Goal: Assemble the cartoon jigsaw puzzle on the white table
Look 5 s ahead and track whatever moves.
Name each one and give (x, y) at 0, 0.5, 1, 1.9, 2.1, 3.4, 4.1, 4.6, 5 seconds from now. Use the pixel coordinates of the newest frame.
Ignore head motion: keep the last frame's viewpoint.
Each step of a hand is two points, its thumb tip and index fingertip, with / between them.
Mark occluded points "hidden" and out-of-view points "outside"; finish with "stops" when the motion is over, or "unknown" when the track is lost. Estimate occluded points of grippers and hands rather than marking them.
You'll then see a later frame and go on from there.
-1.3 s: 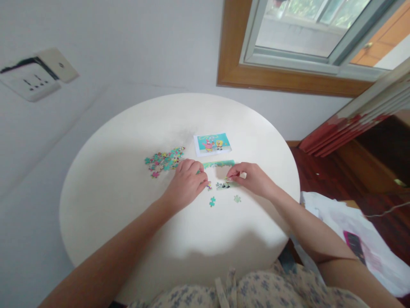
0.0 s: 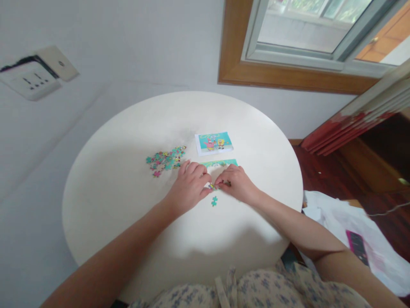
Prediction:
pale green puzzle piece: (239, 198) (239, 198) (239, 198) (239, 198) (239, 198) (239, 198) (236, 199) (236, 197) (228, 200)
left hand: (211, 189)/(210, 183) (212, 189)/(210, 184) (211, 188)/(211, 183) (210, 190)/(209, 184) (210, 190)/(210, 184) (209, 190)/(209, 185) (201, 192)/(205, 184) (201, 194)/(205, 181) (201, 196)/(206, 171)
right hand: (219, 184)/(216, 187) (227, 184)/(223, 186) (222, 186)/(222, 186) (224, 189)/(217, 189) (223, 189)/(217, 189) (250, 195)/(241, 196) (241, 198)/(238, 201) (239, 199)/(237, 198) (233, 200)/(230, 205)

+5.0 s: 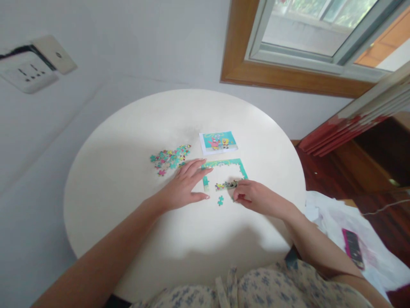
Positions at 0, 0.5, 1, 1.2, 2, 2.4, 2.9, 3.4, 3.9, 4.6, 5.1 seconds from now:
pale green puzzle piece: (234, 199) (233, 200) (233, 199) (232, 199) (230, 201) (226, 196) (218, 179) (218, 180) stops
right hand: (239, 199)/(237, 204) (235, 200)/(234, 199) (235, 201)/(233, 196) (234, 200)/(232, 196) (234, 203)/(231, 199) (233, 196)/(227, 197) (222, 178)/(220, 180) (221, 179)/(219, 181) (220, 179)/(219, 181) (215, 184)/(217, 182) (218, 184)/(222, 182)

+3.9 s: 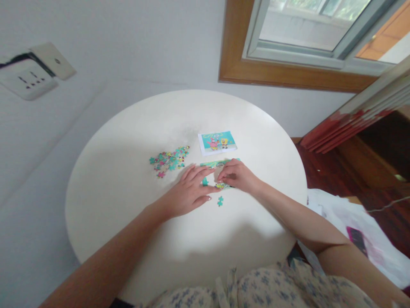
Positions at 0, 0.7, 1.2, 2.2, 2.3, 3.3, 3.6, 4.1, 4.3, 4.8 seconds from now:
pale green puzzle piece: (217, 181) (214, 182) (215, 183) (213, 188) stops
left hand: (208, 197)/(220, 191) (213, 191)/(214, 181) (214, 192)/(211, 184) (214, 193)/(209, 188) (214, 192)/(208, 188) (213, 192)/(210, 186) (214, 192)/(211, 186) (207, 192)/(206, 185) (207, 193)/(207, 187) (204, 191)/(205, 183)
right hand: (220, 180)/(218, 182) (214, 185)/(216, 183) (216, 184)/(221, 182) (223, 179)/(218, 180) (223, 183)/(219, 184) (222, 188)/(218, 190) (222, 189)/(217, 190) (220, 192)/(213, 191) (219, 193)/(213, 190) (215, 193)/(213, 188)

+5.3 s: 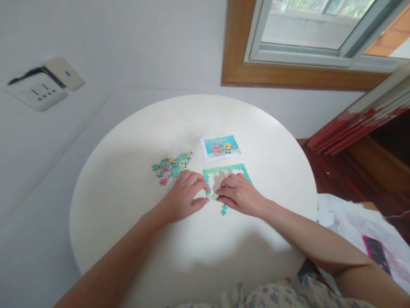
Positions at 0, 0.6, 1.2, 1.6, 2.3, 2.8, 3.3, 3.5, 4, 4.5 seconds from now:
left hand: (207, 198)/(207, 192) (207, 199)/(207, 193) (208, 200)/(208, 193) (208, 200)/(209, 194) (207, 200)/(209, 194) (208, 200)/(209, 194) (204, 196)/(207, 182) (210, 202)/(210, 171) stops
right hand: (218, 201)/(217, 195) (218, 200)/(217, 194) (218, 200)/(216, 195) (217, 200)/(215, 195) (218, 200)/(214, 198) (219, 200)/(214, 200) (243, 169)/(235, 167) (250, 173)/(243, 163) (254, 195)/(242, 166) (253, 191)/(244, 164)

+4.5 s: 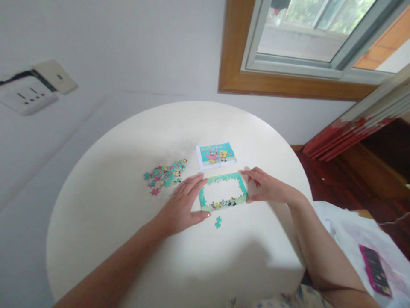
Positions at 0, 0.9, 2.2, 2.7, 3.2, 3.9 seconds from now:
teal puzzle piece: (218, 222) (218, 222) (218, 222) (221, 225) (221, 226) (242, 187)
left hand: (206, 211)/(207, 181) (206, 211)/(208, 181) (198, 202)/(206, 179) unknown
right hand: (249, 202)/(240, 173) (250, 201)/(239, 175) (224, 222)/(221, 225) (226, 225)/(226, 225) (225, 225)/(218, 225) (242, 190)/(239, 188)

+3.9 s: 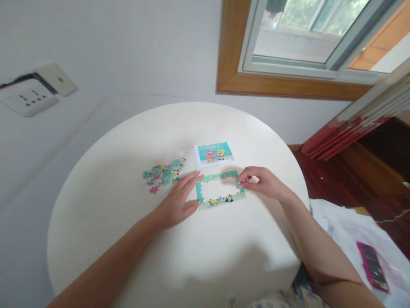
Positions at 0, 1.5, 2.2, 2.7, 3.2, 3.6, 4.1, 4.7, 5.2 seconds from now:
teal puzzle piece: (239, 184) (235, 183) (237, 180) (236, 179) (236, 179) (238, 176) (244, 170) (225, 187) (225, 187)
left hand: (196, 200)/(203, 178) (197, 200)/(203, 178) (198, 200)/(204, 179) (205, 209)/(203, 176) stops
right hand: (238, 187)/(236, 185) (239, 184)/(233, 182) (240, 180)/(235, 179) (239, 180)/(237, 179) (239, 180)/(236, 179) (241, 178)/(239, 176) (248, 170)/(244, 169) (230, 188)/(222, 186) (230, 186)/(221, 187)

